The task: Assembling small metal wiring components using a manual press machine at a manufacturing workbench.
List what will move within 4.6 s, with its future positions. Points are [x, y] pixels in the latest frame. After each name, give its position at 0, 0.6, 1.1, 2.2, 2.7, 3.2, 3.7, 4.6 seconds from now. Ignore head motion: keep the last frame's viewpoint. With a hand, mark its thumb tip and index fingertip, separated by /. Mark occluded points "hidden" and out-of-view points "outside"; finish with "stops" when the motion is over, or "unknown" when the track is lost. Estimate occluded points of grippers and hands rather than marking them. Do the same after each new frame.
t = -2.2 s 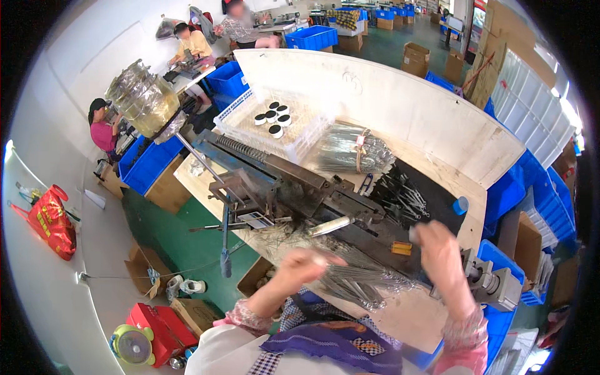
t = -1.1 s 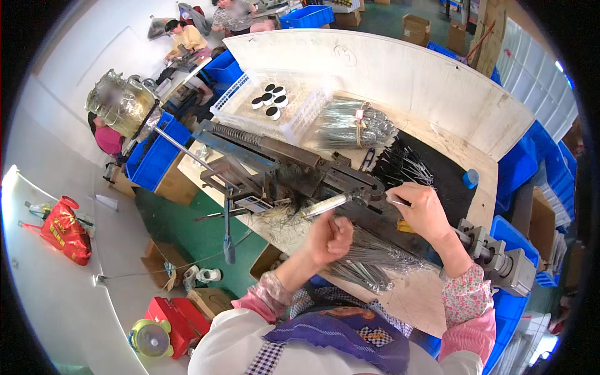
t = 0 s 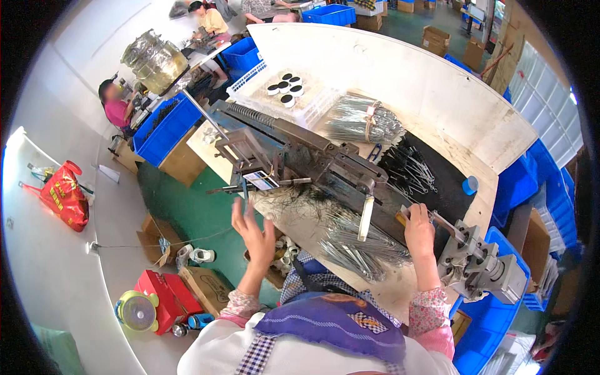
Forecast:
small yellow tray: [401, 217] [423, 244] [469, 231] [395, 190] stops
small flat metal plate: hidden [428, 228] [473, 216] [403, 196] [402, 190] [413, 179] [403, 188] hidden
left hand: [265, 215]/[250, 201] [289, 190]/[295, 194] [415, 206]/[414, 220] [370, 180]/[409, 195] [368, 181]/[402, 192] [362, 179]/[399, 190] [366, 179]/[401, 189] [372, 172]/[400, 186]
right hand: [408, 219]/[413, 213] [429, 235]/[435, 237] [473, 220]/[471, 216] [417, 211]/[408, 190] [415, 198]/[411, 191] [420, 188]/[418, 179] [414, 197]/[411, 189] [416, 207]/[416, 197]

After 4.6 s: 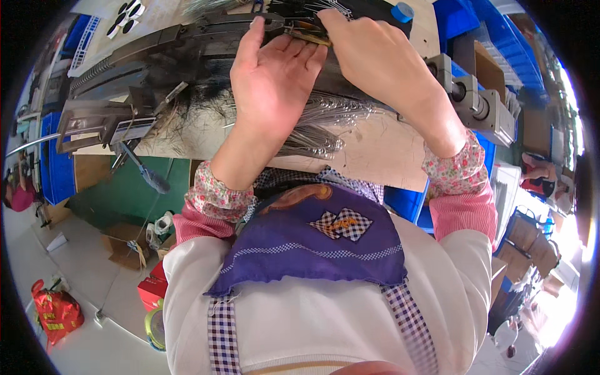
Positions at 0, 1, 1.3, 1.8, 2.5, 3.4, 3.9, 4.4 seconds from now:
small yellow tray: [307, 33] [331, 79] stops
small flat metal plate: hidden hidden [407, 174] hidden hidden hidden hidden [329, 90]
blue-handled lever: [156, 181] [125, 203] [135, 209] stops
looped metal wire: hidden hidden [359, 145] [246, 140] hidden hidden hidden [251, 126]
left hand: [253, 23]/[306, 25] [133, 196]/[108, 201] [348, 176]/[351, 148] [222, 140]/[242, 143] [225, 152]/[243, 156] [226, 150]/[242, 153] [233, 136]/[245, 142] [227, 126]/[246, 132]
right hand: [345, 45]/[339, 31] [400, 127]/[401, 120] [393, 156]/[397, 139] [421, 374]/[483, 342] unknown

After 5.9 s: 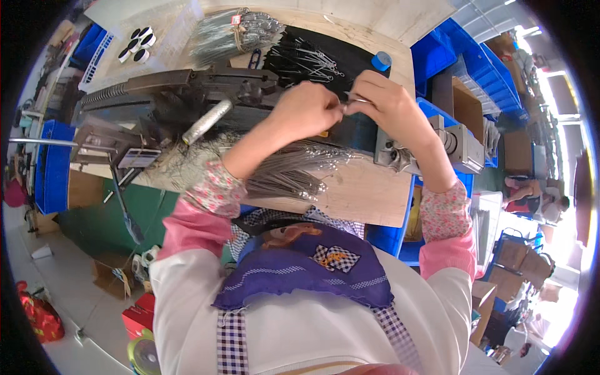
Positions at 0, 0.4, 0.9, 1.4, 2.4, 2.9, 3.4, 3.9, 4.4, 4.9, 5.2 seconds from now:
small yellow tray: [320, 128] [320, 128] [320, 128] [320, 128] [320, 128] [320, 128] [320, 125] [320, 124] [365, 130] [312, 91] [313, 93]
small flat metal plate: [358, 99] [324, 82] [302, 82] [301, 75] hidden hidden [326, 118] [322, 119] [325, 99] [329, 72] [329, 72]
white-wrapped clamp handle: [207, 122] [213, 118] [224, 110] [227, 107] [273, 131] stops
blue-handled lever: [133, 230] [133, 230] [133, 230] [133, 230] [133, 230] [137, 214] [156, 207] stops
looped metal wire: [345, 104] [297, 81] [286, 82] [287, 84] [319, 94] [319, 94] [319, 94] [319, 94] [317, 94] [304, 90] [317, 92]
left hand: [344, 110]/[332, 113] [249, 90]/[261, 79] [207, 81]/[244, 94] [211, 86]/[241, 92] [293, 138]/[288, 120] [122, 212]/[120, 210] [165, 139]/[185, 142] [274, 110]/[286, 126] [308, 93]/[317, 106] [304, 94]/[316, 106] [293, 89]/[332, 99]
right hand: [351, 109]/[353, 94] [307, 83]/[304, 76] [290, 89]/[291, 82] [293, 87]/[291, 82] [301, 74]/[306, 68] [329, 129]/[332, 120] [327, 122]/[332, 114] [326, 125]/[332, 115] [378, 125]/[376, 118] [321, 89]/[314, 86] [320, 87]/[309, 85]

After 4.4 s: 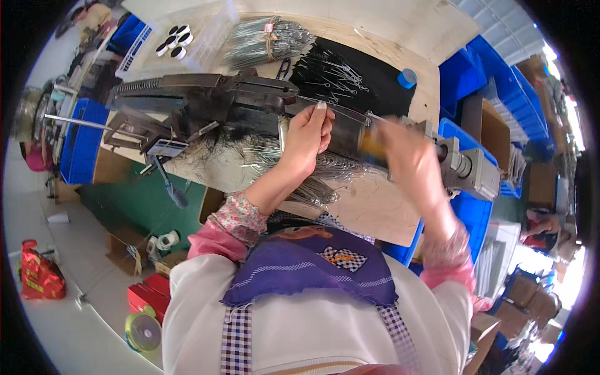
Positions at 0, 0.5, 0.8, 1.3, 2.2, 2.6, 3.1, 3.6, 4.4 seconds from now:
small yellow tray: [372, 143] [327, 103] [328, 106] [327, 105] [311, 96] [317, 103] [312, 99] [318, 109] [339, 133]
small flat metal plate: [342, 111] [344, 86] [345, 85] [335, 91] [305, 105] [318, 94] [320, 91] [383, 118] [469, 175]
blue-handled lever: [177, 196] [177, 196] [177, 196] [177, 196] [177, 196] [177, 196] [177, 196] [177, 196] [137, 209]
looped metal wire: [330, 107] [318, 102] [329, 105] stops
left hand: [323, 105]/[331, 118] [319, 106]/[330, 117] [308, 100]/[346, 112] [284, 101]/[342, 99] [277, 92]/[329, 96] [268, 95]/[323, 96] [267, 96]/[316, 98] [295, 102]/[314, 105] [143, 202]/[117, 201]
right hand: [387, 139]/[384, 132] [335, 102]/[330, 98] [335, 100]/[326, 97] [351, 96]/[345, 86] [325, 108]/[321, 101] [333, 98]/[328, 92] [336, 101]/[340, 93] [346, 152]/[349, 138] [445, 163]/[447, 155]

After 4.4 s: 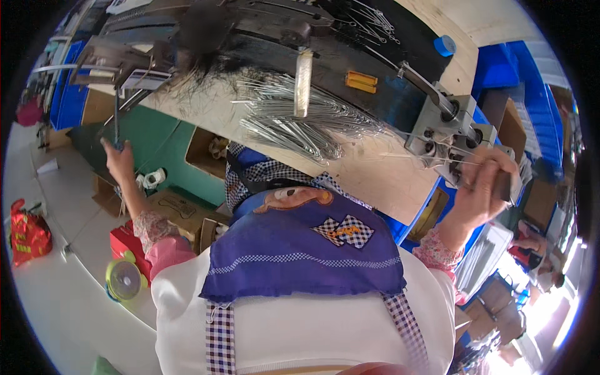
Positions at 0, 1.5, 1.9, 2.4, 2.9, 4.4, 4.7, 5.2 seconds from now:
small yellow tray: [361, 82] [361, 82] [361, 82] [361, 82] [361, 82] [365, 42] [353, 40] [344, 38]
small flat metal plate: [502, 185] [394, 31] [365, 45] [342, 32] [348, 113] [389, 24] [379, 30] [362, 41]
white-wrapped clamp handle: [303, 83] [303, 83] [303, 83] [240, 37] [303, 73] stops
blue-handled lever: [118, 147] [144, 140] stops
looped metal wire: [371, 52] [367, 20] hidden hidden hidden hidden hidden hidden
looped metal wire: [450, 156] [392, 86] [345, 37] [328, 32] [369, 50] [364, 41] [369, 45] [369, 45]
left hand: [125, 139]/[98, 139] [378, 94]/[370, 98] [321, 38]/[333, 36] [239, 8]/[275, 21] [214, 66]/[226, 81] [346, 39]/[361, 65] [317, 22]/[377, 52] [297, 29]/[360, 40]
right hand: [482, 160]/[486, 153] [388, 43]/[389, 33] [360, 48]/[361, 38] [331, 38]/[336, 30] [358, 105]/[344, 91] [372, 37]/[366, 32] [388, 35]/[377, 20] [379, 47]/[373, 36]

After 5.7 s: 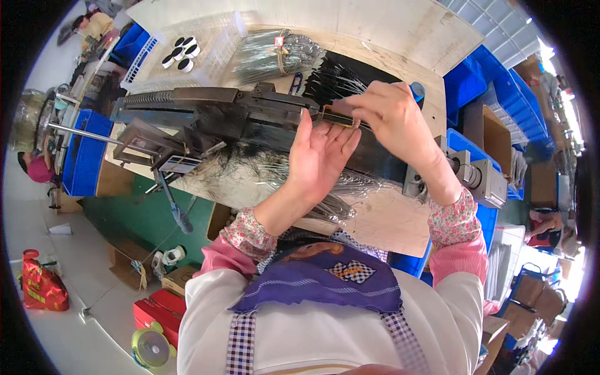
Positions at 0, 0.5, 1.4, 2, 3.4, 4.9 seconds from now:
small yellow tray: [339, 116] [336, 118] [330, 113] hidden [351, 156] [351, 156]
small flat metal plate: [344, 106] [340, 109] hidden hidden [386, 136] [329, 109]
white-wrapped clamp handle: [310, 155] [310, 155] [310, 155] [310, 155] [310, 155] [249, 136]
looped metal wire: hidden hidden hidden hidden [330, 188] [317, 109]
left hand: [302, 110]/[347, 115] [295, 110]/[342, 111] [290, 112]/[335, 114] [342, 156]/[352, 146] [316, 174]/[323, 181] [255, 119]/[266, 137]
right hand: [359, 121]/[351, 112] [352, 114]/[347, 106] [354, 124]/[357, 118] [354, 189]/[348, 180] [395, 138]/[385, 126] [324, 115]/[325, 107]

